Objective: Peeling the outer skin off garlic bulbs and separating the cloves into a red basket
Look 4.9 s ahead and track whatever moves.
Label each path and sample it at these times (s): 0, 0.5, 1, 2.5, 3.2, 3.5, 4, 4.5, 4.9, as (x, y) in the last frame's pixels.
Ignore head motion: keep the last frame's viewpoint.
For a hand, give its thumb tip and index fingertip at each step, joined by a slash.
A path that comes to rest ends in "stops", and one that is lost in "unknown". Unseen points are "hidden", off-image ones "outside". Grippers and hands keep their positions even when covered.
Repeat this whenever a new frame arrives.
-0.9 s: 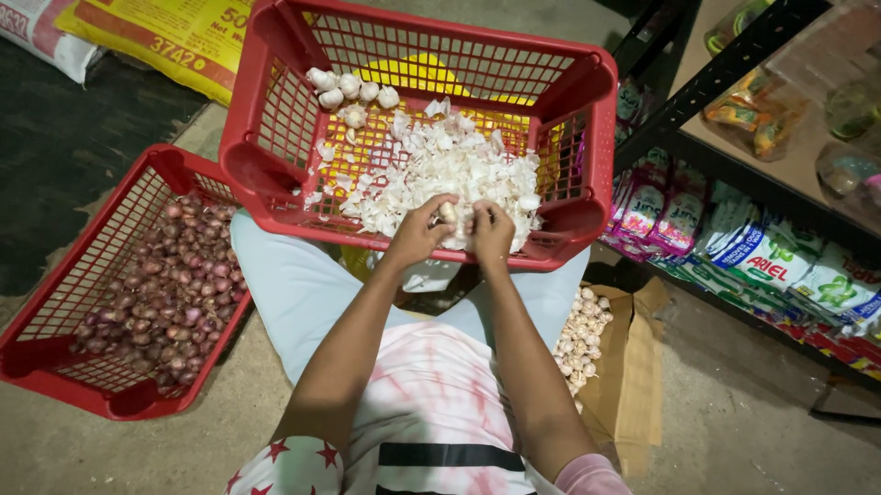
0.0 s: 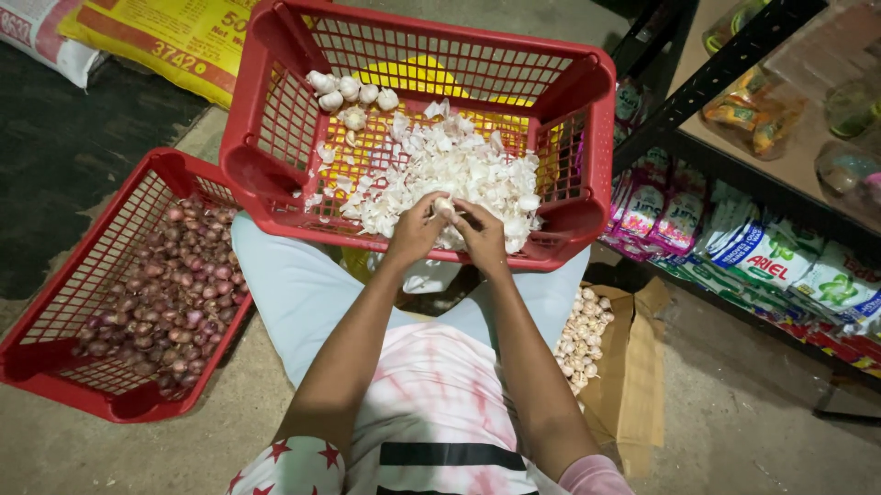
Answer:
right hand: (454, 216)/(454, 197) (459, 212)/(461, 195) (458, 213)/(461, 198) (479, 204)/(472, 203) (454, 218)/(458, 209) (460, 214)/(458, 213) (473, 210)/(468, 201) (466, 209)/(460, 201) (457, 215)/(460, 201)

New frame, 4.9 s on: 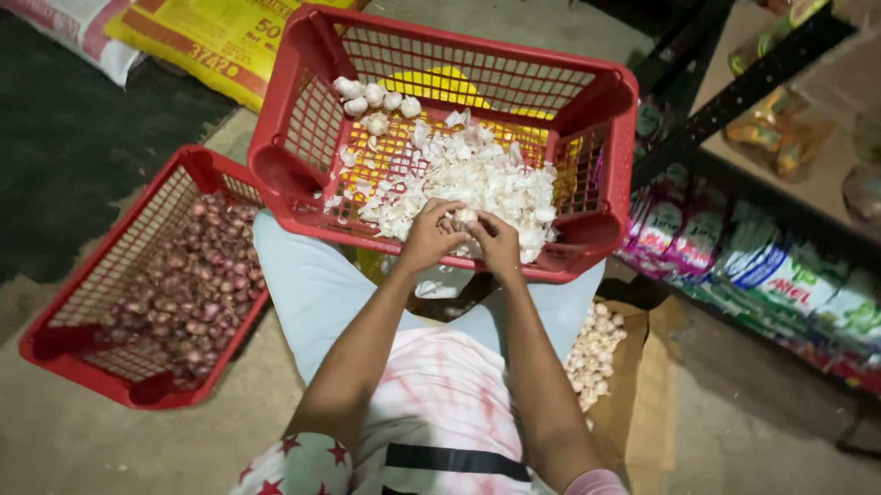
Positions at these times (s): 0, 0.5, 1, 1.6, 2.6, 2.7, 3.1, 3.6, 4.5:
right hand: (471, 222)/(475, 209) (484, 214)/(484, 199) (471, 223)/(483, 208) (468, 229)/(475, 213) (487, 215)/(485, 214) (483, 217)/(485, 211) (484, 218)/(485, 219) (495, 219)/(492, 209) (470, 221)/(475, 208)

